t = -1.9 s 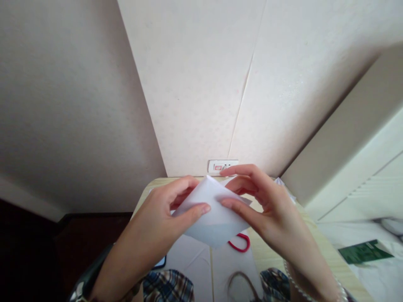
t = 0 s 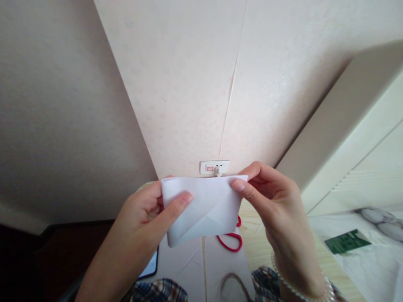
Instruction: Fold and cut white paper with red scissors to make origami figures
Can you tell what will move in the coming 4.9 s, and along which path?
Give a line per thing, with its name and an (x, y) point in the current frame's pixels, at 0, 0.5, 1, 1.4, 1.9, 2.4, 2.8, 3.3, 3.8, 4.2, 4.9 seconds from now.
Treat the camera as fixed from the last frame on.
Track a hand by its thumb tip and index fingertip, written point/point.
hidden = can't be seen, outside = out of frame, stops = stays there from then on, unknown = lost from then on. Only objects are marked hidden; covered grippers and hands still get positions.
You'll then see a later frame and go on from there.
folded white paper: (205, 207) (204, 207) (199, 212) (198, 217) (194, 216) (202, 203) (199, 199) (205, 207) (216, 222) (217, 222) (212, 229)
left hand: (198, 191)/(192, 203) (196, 190)/(193, 204) (178, 181)/(178, 200) (172, 181)/(171, 187) (161, 177)/(168, 181) (201, 201)/(188, 173) (193, 204)/(181, 166) (197, 211)/(199, 178) (206, 221)/(213, 191) (206, 221)/(213, 196) (203, 200)/(207, 206)
right hand: (230, 177)/(242, 192) (230, 176)/(242, 192) (227, 180)/(238, 196) (226, 182)/(238, 198) (223, 179)/(235, 195) (228, 178)/(237, 195) (223, 182)/(233, 196) (216, 194)/(225, 205) (209, 200)/(213, 210) (217, 192)/(218, 204) (212, 195)/(211, 204)

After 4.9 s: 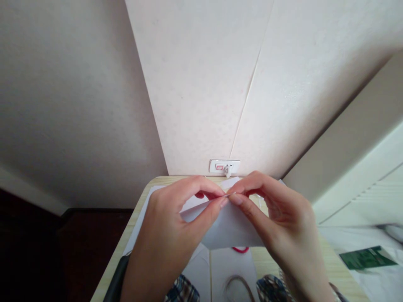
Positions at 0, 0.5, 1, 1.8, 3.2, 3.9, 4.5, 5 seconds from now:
folded white paper: (230, 226) (229, 232) (248, 212) (236, 174) (223, 183) (219, 172) (241, 170) (251, 160)
left hand: (219, 196)/(225, 202) (220, 197)/(227, 205) (208, 198)/(211, 206) (182, 166)/(207, 162) (196, 193)/(206, 191) (210, 182)/(200, 156) (225, 199)/(214, 170) (221, 192)/(216, 179)
right hand: (230, 192)/(229, 200) (229, 192)/(232, 204) (267, 177)/(270, 187) (282, 187)/(285, 200) (252, 184)/(252, 188) (263, 188)/(251, 189) (251, 172)/(245, 168) (257, 169)/(254, 161)

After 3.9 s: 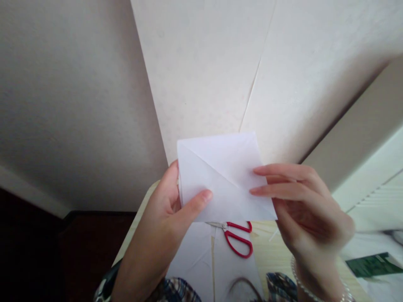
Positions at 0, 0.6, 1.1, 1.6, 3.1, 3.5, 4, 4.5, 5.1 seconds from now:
folded white paper: (223, 177) (244, 175) (253, 166) (222, 189) (237, 201) (236, 204) (237, 206) (237, 206) (229, 199)
left hand: (214, 187)/(204, 162) (229, 203)/(218, 174) (225, 196)/(220, 184) (200, 186)/(203, 185) (213, 186)/(214, 183) (213, 187)/(213, 184) (213, 187)/(214, 185) (214, 187)/(215, 183) (201, 181)/(202, 175)
right hand: (265, 193)/(254, 194) (253, 177)/(248, 173) (259, 174)/(257, 166) (271, 174)/(269, 170) (255, 182)/(265, 193) (256, 181)/(269, 199) (257, 180)/(271, 200) (257, 181)/(271, 199) (255, 184)/(257, 192)

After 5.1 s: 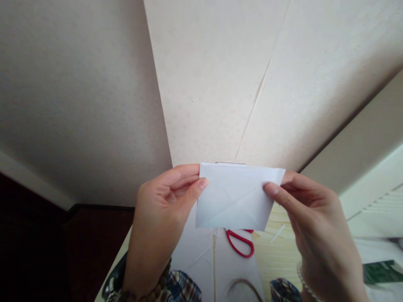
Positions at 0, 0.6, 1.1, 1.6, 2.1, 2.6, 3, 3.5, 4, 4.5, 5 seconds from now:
folded white paper: (236, 197) (235, 200) (233, 200) (235, 206) (229, 198) (237, 192) (235, 187) (232, 182) (241, 171) (243, 169) (239, 169)
left hand: (208, 178)/(210, 172) (207, 179)/(208, 171) (208, 181)/(212, 180) (208, 180)/(210, 180) (204, 177)/(204, 171) (217, 185)/(220, 175) (214, 179)/(214, 170) (206, 173)/(207, 161) (215, 184)/(215, 187) (209, 182)/(213, 186) (209, 180)/(208, 185)
right hand: (263, 183)/(265, 192) (265, 181)/(264, 190) (269, 176)/(270, 188) (271, 177)/(275, 198) (257, 182)/(264, 203) (265, 179)/(272, 200) (257, 180)/(254, 197) (254, 183)/(253, 207) (262, 179)/(255, 197) (252, 187)/(245, 193) (249, 188)/(244, 198)

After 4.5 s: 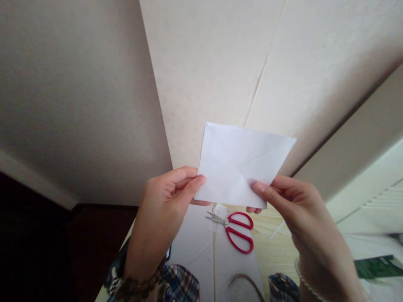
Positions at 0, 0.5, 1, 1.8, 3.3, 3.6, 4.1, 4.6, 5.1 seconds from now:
folded white paper: (239, 166) (236, 166) (238, 165) (245, 159) (241, 182) (231, 185) (222, 194) (231, 191) (226, 198)
left hand: (207, 179)/(211, 183) (206, 177)/(206, 183) (206, 176)/(204, 184) (215, 184)/(210, 196) (217, 203)/(219, 206) (211, 204)/(216, 205) (204, 193)/(200, 205) (213, 188)/(207, 184) (230, 198)/(227, 190)
right hand: (249, 184)/(242, 190) (246, 184)/(241, 194) (249, 184)/(256, 208) (254, 183)/(259, 204) (277, 172)/(272, 189) (266, 176)/(269, 191) (252, 186)/(255, 192) (258, 176)/(262, 191) (262, 174)/(265, 182)

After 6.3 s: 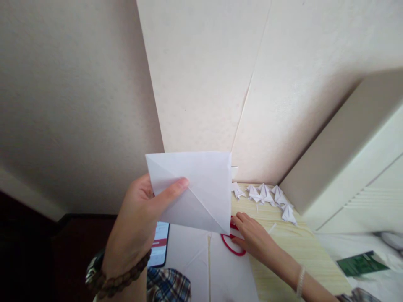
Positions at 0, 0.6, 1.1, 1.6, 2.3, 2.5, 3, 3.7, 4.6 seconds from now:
folded white paper: (192, 190) (190, 182) (202, 154) (170, 147) (168, 152) (170, 153) (170, 157) (167, 162) (166, 161)
red-handled scissors: (233, 236) (268, 191) (311, 178) (271, 183) (229, 210) (229, 208) stops
left hand: (190, 177)/(188, 175) (188, 174)/(184, 172) (204, 180)/(190, 165) (216, 182)/(204, 179) (210, 183)/(187, 168) (212, 183)/(191, 180) (212, 182)/(191, 178) (211, 181)/(197, 186) (210, 185)/(189, 183)
right hand: (237, 238)/(231, 230) (232, 211)/(245, 198) (244, 180)/(262, 176) (221, 192)/(239, 189) (226, 221)/(214, 223) (218, 214)/(212, 220) (216, 216)/(214, 222) (216, 214)/(214, 220) (216, 222)/(215, 226)

